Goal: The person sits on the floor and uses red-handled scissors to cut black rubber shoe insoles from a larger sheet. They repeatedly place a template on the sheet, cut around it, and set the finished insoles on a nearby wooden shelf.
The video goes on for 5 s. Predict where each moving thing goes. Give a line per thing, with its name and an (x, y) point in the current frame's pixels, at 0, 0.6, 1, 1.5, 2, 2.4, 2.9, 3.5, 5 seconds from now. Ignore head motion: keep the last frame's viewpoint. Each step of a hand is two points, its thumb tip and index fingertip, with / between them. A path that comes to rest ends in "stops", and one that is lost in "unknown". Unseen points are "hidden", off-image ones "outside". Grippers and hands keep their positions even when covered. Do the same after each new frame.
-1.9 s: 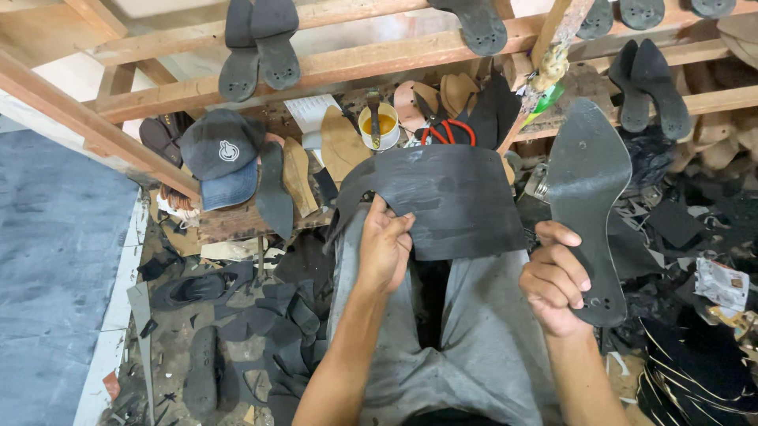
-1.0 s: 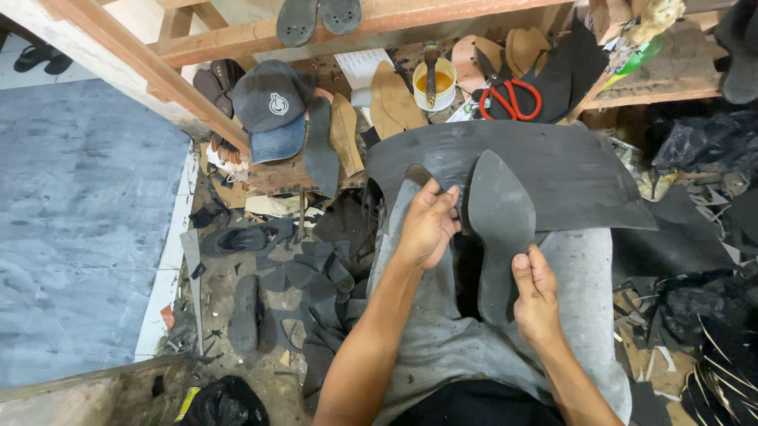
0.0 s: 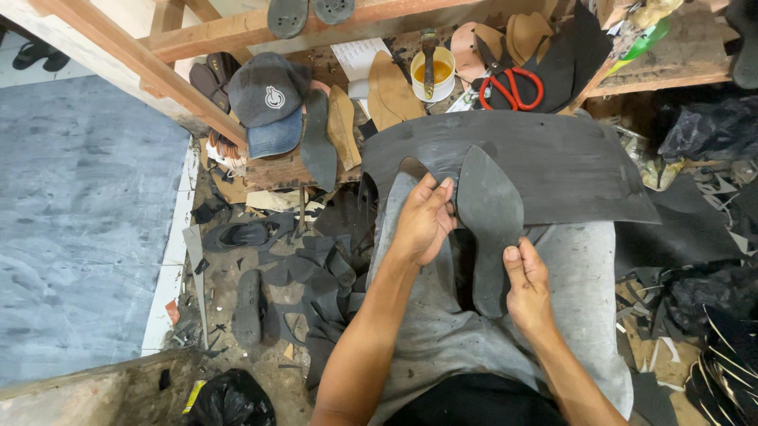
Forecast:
black rubber sheet: (531, 166) (533, 173) (529, 169) (526, 171) (510, 182) (511, 188) (514, 190) (508, 148) (508, 185)
red-handled scissors: (502, 77) (502, 77) (502, 77) (502, 77) (502, 77) (497, 80) (546, 89) (504, 282) (476, 233)
black pointed shoe sole: (490, 227) (495, 232) (489, 228) (479, 231) (449, 232) (462, 242) (456, 247) (460, 213) (422, 213)
left hand: (448, 182)/(459, 173) (444, 181)/(446, 176) (448, 183)/(456, 172) (467, 200)/(459, 178) (452, 204)/(451, 202) (462, 219)/(462, 213) (443, 212)/(443, 204) (442, 172)/(435, 152) (423, 178)/(419, 167)
right hand: (509, 249)/(502, 243) (514, 255)/(505, 248) (508, 249)/(501, 253) (500, 249)/(489, 248) (516, 240)/(509, 260) (501, 103)/(516, 79) (566, 121)/(571, 106) (500, 286)/(499, 297) (489, 223)/(466, 266)

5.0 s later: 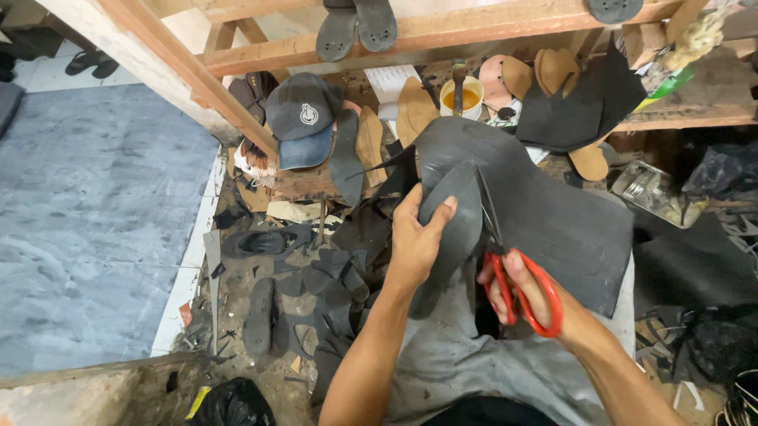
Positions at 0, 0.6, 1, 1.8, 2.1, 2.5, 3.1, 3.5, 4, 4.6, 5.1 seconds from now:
black rubber sheet: (539, 213) (543, 209) (577, 228) (569, 226) (579, 230) (569, 221) (548, 205) (545, 209) (545, 209) (531, 195) (496, 188)
red-handled scissors: (502, 258) (506, 234) (542, 242) (523, 256) (510, 243) (506, 237) (502, 238) (505, 242) (503, 247) (558, 218) (518, 115)
black pointed shoe sole: (450, 234) (447, 235) (432, 217) (406, 191) (417, 182) (415, 169) (418, 160) (413, 160) (355, 148) (350, 158) (350, 158)
left hand: (453, 201)/(450, 190) (452, 212)/(443, 192) (445, 201)/(444, 165) (436, 205)/(436, 194) (447, 205)/(447, 194) (441, 204)/(443, 190) (432, 208)/(433, 186) (426, 212)/(429, 191) (362, 170)/(343, 147) (508, 208)/(472, 176) (498, 222)/(460, 186)
right hand: (517, 250)/(491, 290) (512, 224)/(500, 266) (541, 234)/(556, 276) (520, 259)/(523, 280) (508, 247)/(522, 277) (505, 239)/(516, 266) (504, 240)/(512, 270) (506, 241)/(510, 272) (500, 249)/(511, 275) (562, 213)/(550, 241) (523, 130)/(538, 129)

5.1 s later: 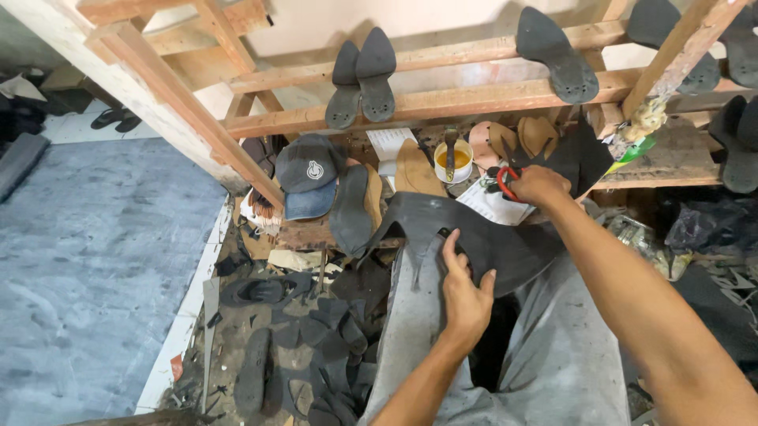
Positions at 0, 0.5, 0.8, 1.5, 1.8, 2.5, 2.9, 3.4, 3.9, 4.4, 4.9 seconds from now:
black rubber sheet: (486, 243) (501, 239) (503, 221) (536, 200) (514, 219) (465, 364) (652, 316) (451, 230) (474, 248) (468, 252) (463, 252)
black pointed shoe sole: (750, 130) (750, 130) (750, 130) outside outside (551, 221) (583, 276) (617, 337) (514, 295) (508, 297) (501, 295)
left hand: (491, 274)/(454, 240) (478, 256)/(477, 239) (464, 249)/(469, 234) (465, 230)/(482, 233) (453, 242)/(465, 240) (415, 292)/(450, 300) outside/(620, 396) (496, 264)/(500, 253) (460, 273)/(474, 259) (451, 271)/(490, 281) (451, 276)/(479, 283)
right hand: (511, 188)/(524, 187) (502, 176)/(507, 168) (592, 174)/(599, 188) outside outside (515, 265)/(514, 253) outside (567, 358)/(573, 331) (485, 331)/(521, 313) (481, 331)/(509, 314) (478, 329)/(504, 310)

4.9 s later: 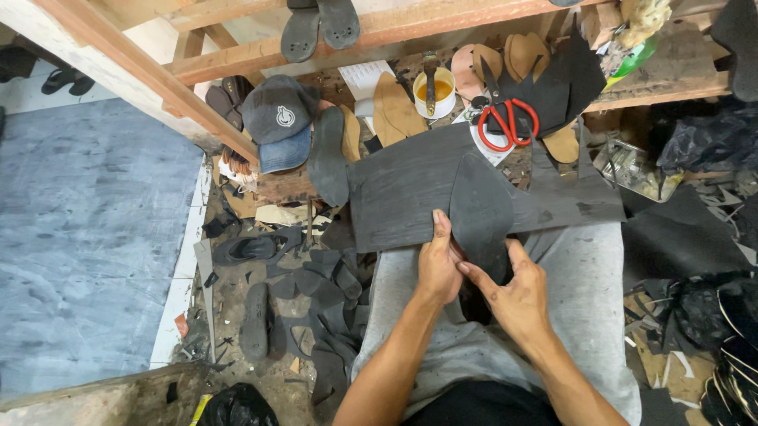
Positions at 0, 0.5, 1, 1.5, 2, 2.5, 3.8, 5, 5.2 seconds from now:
black rubber sheet: (444, 187) (448, 191) (456, 201) (494, 190) (507, 182) (506, 182) (509, 183) (494, 206) (504, 211)
red-handled scissors: (501, 109) (501, 109) (501, 109) (501, 109) (501, 109) (501, 109) (501, 109) (503, 108) (517, 103)
black pointed shoe sole: (482, 227) (489, 224) (593, 218) (574, 221) (467, 235) (466, 235) (465, 239) (442, 275) (450, 273)
left hand: (436, 214)/(465, 219) (438, 224)/(465, 214) (465, 252)/(467, 237) (436, 227)/(451, 216) (426, 220)/(449, 219) (426, 217)/(448, 220) (445, 229)/(454, 220) (455, 245)/(451, 218) (461, 247)/(461, 228)
right hand: (463, 264)/(489, 243) (461, 261)/(486, 249) (556, 224)/(572, 209) (535, 246)/(554, 228) (460, 263)/(465, 252) (460, 261)/(465, 252) (459, 266)/(465, 256) (503, 139)/(518, 121) (520, 121)/(532, 112)

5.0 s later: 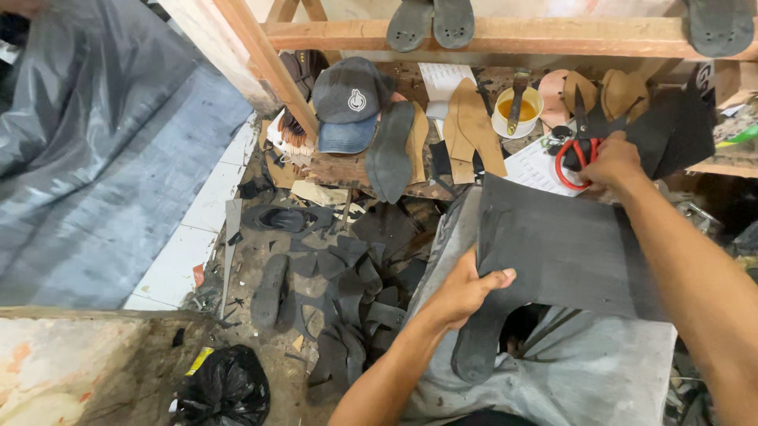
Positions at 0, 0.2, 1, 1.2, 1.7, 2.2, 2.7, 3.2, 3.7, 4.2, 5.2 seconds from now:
black rubber sheet: (563, 246) (569, 253) (613, 256) (618, 260) (611, 249) (602, 253) (597, 252) (587, 257) (580, 260) (590, 264) (582, 270)
red-handled scissors: (583, 144) (602, 143) (550, 376) (562, 369) (578, 370) (552, 347) (536, 317) (543, 309) (540, 310) (529, 294) (521, 302)
black pointed shoe sole: (488, 302) (495, 301) (522, 302) (532, 307) (516, 302) (490, 290) (478, 284) (472, 262) (463, 269) (440, 247) (446, 200)
left hand: (510, 275)/(510, 245) (514, 278)/(516, 258) (534, 271)/(535, 248) (545, 284)/(543, 256) (524, 274)/(524, 245) (505, 272)/(507, 249) (491, 267)/(490, 238) (475, 266)/(478, 233) (495, 303)/(498, 295) (473, 255)/(474, 243) (465, 226)/(468, 208)
right hand: (573, 175)/(595, 162) (600, 163)/(615, 156) (544, 377)/(528, 351) (552, 367)/(542, 332) (588, 361)/(546, 383) (560, 340)/(532, 369) (549, 316)/(518, 342) (554, 310)/(509, 328) (544, 312)/(514, 325) (522, 300)/(503, 282) (516, 307)/(510, 329)

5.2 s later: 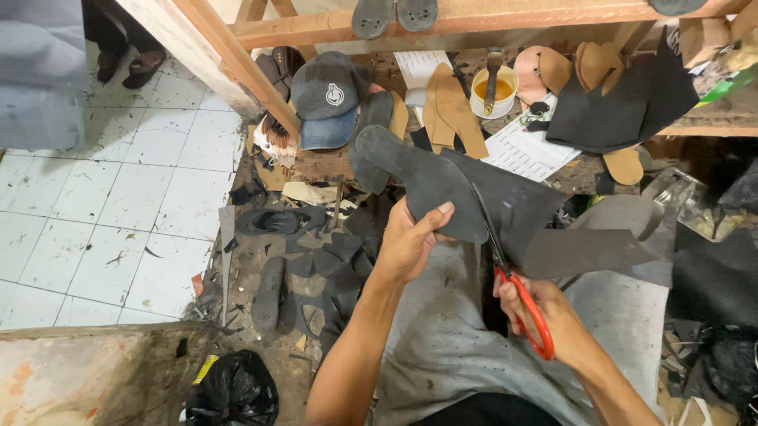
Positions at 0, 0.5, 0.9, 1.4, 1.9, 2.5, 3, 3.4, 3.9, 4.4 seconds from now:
black rubber sheet: (557, 237) (557, 243) (568, 249) (575, 228) (575, 228) (575, 228) (575, 228) (575, 228) (528, 235) (522, 257)
red-handled scissors: (507, 277) (504, 275) (502, 267) (504, 265) (506, 267) (504, 296) (523, 293) (523, 275) (601, 155) (558, 136)
black pointed shoe sole: (426, 183) (424, 178) (438, 189) (431, 179) (429, 174) (351, 25) (372, 149) (407, 135) stops
left hand: (446, 207)/(448, 189) (442, 213)/(440, 190) (453, 231)/(454, 205) (442, 230)/(449, 204) (442, 226)/(447, 199) (353, 75)/(350, 61) (373, 178)/(369, 167) (445, 220)/(442, 165) (484, 253)/(480, 231) (362, 211)/(374, 218)
right hand: (504, 283)/(501, 306) (501, 281)/(501, 307) (498, 271)/(492, 297) (507, 276)/(512, 310) (503, 272)/(507, 301) (505, 321)/(511, 309) (511, 311)/(517, 310) (529, 290)/(510, 291) (588, 162)/(590, 191) (566, 114)/(585, 111)

